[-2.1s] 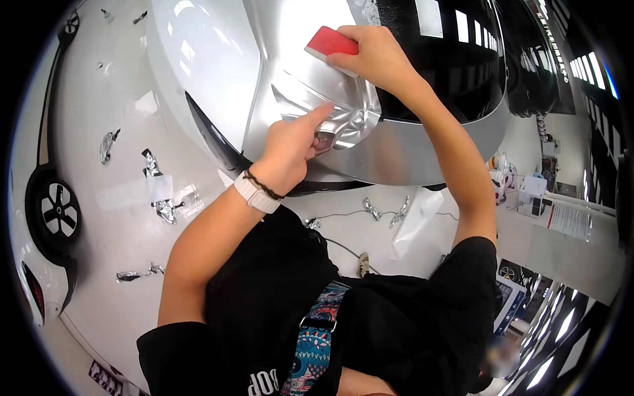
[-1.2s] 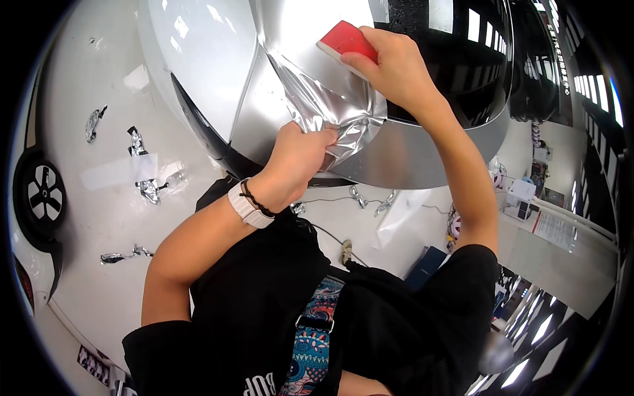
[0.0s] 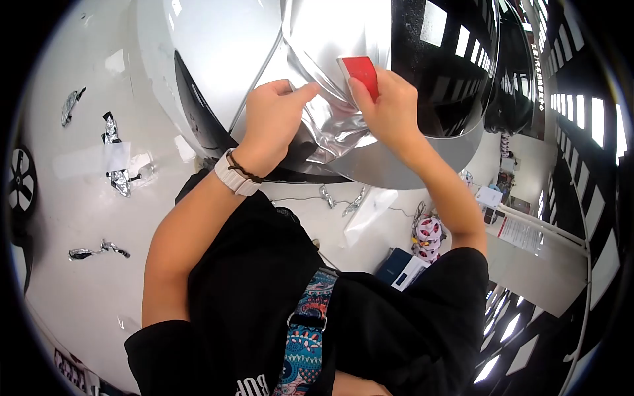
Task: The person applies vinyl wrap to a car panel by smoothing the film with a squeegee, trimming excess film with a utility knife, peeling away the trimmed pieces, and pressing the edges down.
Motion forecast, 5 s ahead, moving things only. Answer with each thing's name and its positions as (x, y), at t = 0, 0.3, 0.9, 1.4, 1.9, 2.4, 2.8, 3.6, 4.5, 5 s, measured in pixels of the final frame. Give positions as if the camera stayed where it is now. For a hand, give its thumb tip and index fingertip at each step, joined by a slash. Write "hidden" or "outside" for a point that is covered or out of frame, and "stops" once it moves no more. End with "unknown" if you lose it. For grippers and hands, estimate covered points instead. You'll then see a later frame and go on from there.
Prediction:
red squeegee: (360, 77) (351, 77) (363, 72) (358, 69) (336, 64) (327, 49) (317, 49) (294, 25) (290, 25) (326, 22)
left hand: (319, 85)/(313, 101) (318, 88)/(321, 91) (317, 77)/(312, 84) (316, 77)/(318, 80) (311, 79)/(309, 84) (306, 72)/(303, 78) (297, 62)/(299, 70) (293, 59)/(298, 68) (286, 54)/(293, 61) (254, 42)/(255, 40)
right hand: (352, 83)/(366, 84) (346, 82)/(358, 82) (353, 75)/(364, 81) (348, 73)/(362, 78) (332, 71)/(347, 72) (326, 50)/(341, 52) (310, 54)/(329, 51) (291, 32)/(317, 36) (288, 35)/(312, 35) (312, 18)/(331, 26)

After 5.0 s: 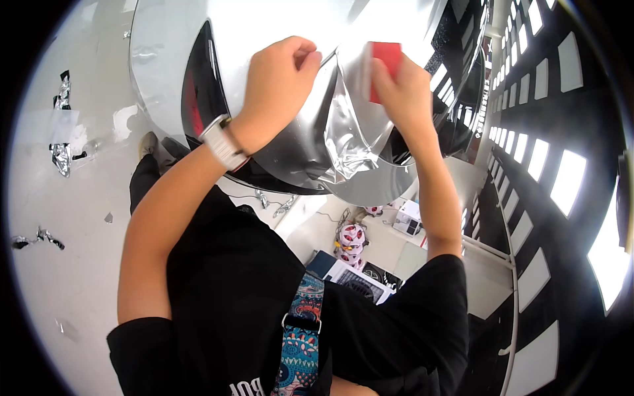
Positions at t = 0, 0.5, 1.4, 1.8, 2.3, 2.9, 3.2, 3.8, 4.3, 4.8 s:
red squeegee: (382, 67) (417, 134) (412, 164) (422, 154) (363, 89) (352, 107) (373, 84) (365, 117) (357, 114) (400, 153)
clear spray bottle with black trigger: hidden (184, 192) (222, 226) (273, 181) (183, 114) (153, 153) (145, 152) (145, 150) (157, 174) (235, 182)
left hand: (318, 56)/(313, 52) (191, 207)/(176, 184) (178, 162)/(190, 126) (293, 97)/(297, 110) (184, 137)/(220, 110) (170, 178)/(192, 160) (170, 179)/(187, 161) (170, 178)/(187, 161) (160, 183)/(166, 169) (265, 102)/(262, 104)
right hand: (376, 60)/(381, 70) (418, 126)/(416, 124) (415, 159)/(409, 148) (426, 145)/(421, 138) (361, 93)/(366, 97) (356, 116)/(358, 108) (365, 96)/(366, 83) (368, 115)/(365, 103) (360, 121)/(359, 112) (403, 143)/(398, 137)

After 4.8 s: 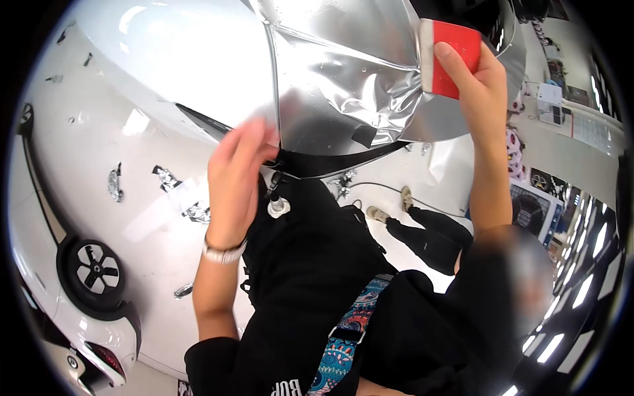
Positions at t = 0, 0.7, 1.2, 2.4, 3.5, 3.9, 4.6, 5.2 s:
red squeegee: (450, 58) (360, 15) (317, 34) (269, 17) outside outside (403, 63) (491, 76)
silver vinyl wrap film: (362, 87) (352, 83) (347, 88) (342, 91) (330, 97) (334, 101) (369, 84) (388, 78)
left hand: (252, 128)/(264, 120) (327, 48)/(328, 48) (322, 50)/(329, 53) (286, 47)/(300, 46) (286, 45)/(300, 48) (291, 46)/(304, 48) (347, 69)/(348, 85) (389, 98)/(390, 102)
right hand: (441, 44)/(436, 38) (350, 24)/(356, 11) (332, 49)/(331, 31) (273, 24)/(292, 19) outside outside (404, 65)/(401, 58) (478, 74)/(479, 51)

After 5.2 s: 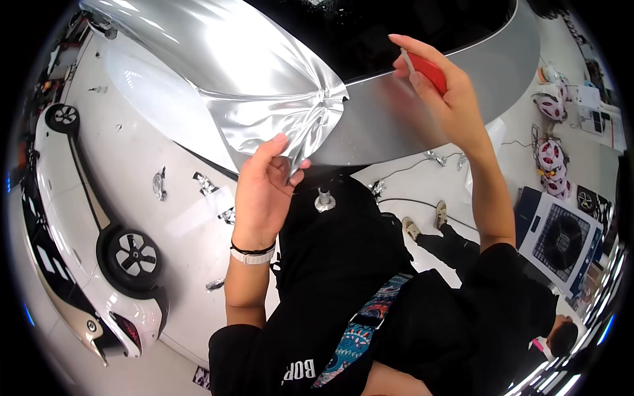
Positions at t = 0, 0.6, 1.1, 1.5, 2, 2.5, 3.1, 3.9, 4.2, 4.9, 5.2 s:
red squeegee: (425, 73) (357, 87) (367, 82) (370, 85) (405, 6) (298, 96) (332, 94) (328, 88) (339, 81) (440, 33) (448, 17)
silver vinyl wrap film: (275, 117) (275, 109) (313, 114) (313, 119) (290, 98) (262, 121) (278, 120) (285, 114) (285, 110) (275, 99) (270, 99)
left hand: (276, 137)/(288, 137) (237, 158)/(231, 149) (309, 94)/(305, 87) (323, 95)/(310, 89) (317, 131)/(300, 110) (315, 153)/(311, 120) (318, 144)/(315, 124) (318, 146)/(317, 124) (328, 149)/(320, 119) (307, 125)/(313, 105) (307, 120)/(311, 102)
right hand: (410, 76)/(392, 45) (355, 98)/(345, 94) (368, 96)/(353, 85) (366, 99)/(355, 86) (383, 18)/outside (321, 97)/(308, 91) (357, 92)/(341, 82) (352, 85)/(343, 76) (364, 79)/(361, 70) (427, 29)/(434, 21) (445, 15)/(440, 4)

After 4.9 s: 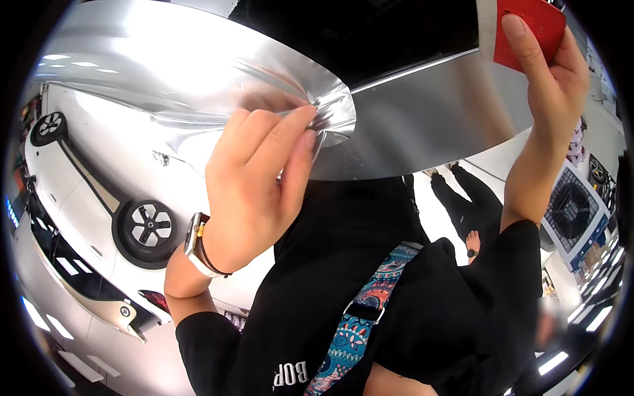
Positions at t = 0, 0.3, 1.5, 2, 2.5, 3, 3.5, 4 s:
red squeegee: (521, 32) (527, 3) (507, 5) stops
silver vinyl wrap film: (258, 101) (251, 100) (246, 116) stops
slim metal utility knife: hidden hidden hidden hidden hidden hidden (534, 216) (450, 52)
left hand: (306, 141)/(311, 116) (305, 133)/(309, 111) (337, 208)/(344, 199) (402, 212)/(407, 209) (392, 204)/(396, 197) (345, 221)/(349, 217) (150, 198)/(147, 188) (152, 107)/(160, 107)
right hand: (500, 16)/(507, 2) outside (443, 187)/(441, 193) (447, 215)/(434, 212) (442, 229)/(442, 225) (412, 233)/(414, 233) (529, 255)/(534, 241) (392, 181)/(401, 83)

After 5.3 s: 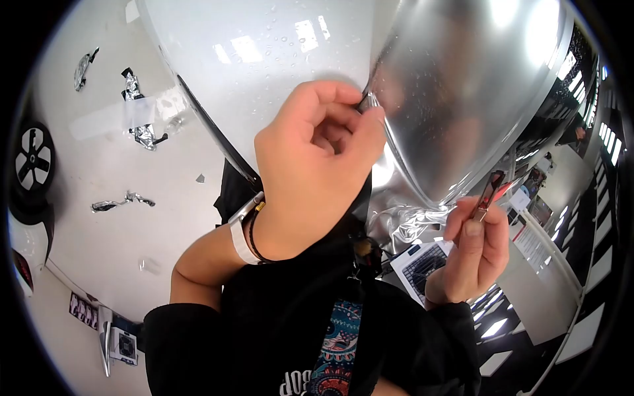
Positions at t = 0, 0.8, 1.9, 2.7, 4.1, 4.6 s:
silver vinyl wrap film: (401, 178) (410, 177) (410, 186) (403, 181) (391, 194) (395, 199)
slim metal utility knife: (486, 200) (464, 140) (415, 117) (406, 117) (403, 145) (408, 151)
left hand: (378, 115)/(363, 102) (373, 111)/(362, 99) (371, 110)/(363, 105) (360, 103)/(353, 98) (383, 114)/(374, 108) (387, 117)/(379, 111)
right hand: (478, 221)/(466, 197) (465, 161)/(470, 155) (460, 142)/(455, 118) (450, 151)/(441, 123) (435, 197)/(431, 160) (442, 203)/(435, 166)

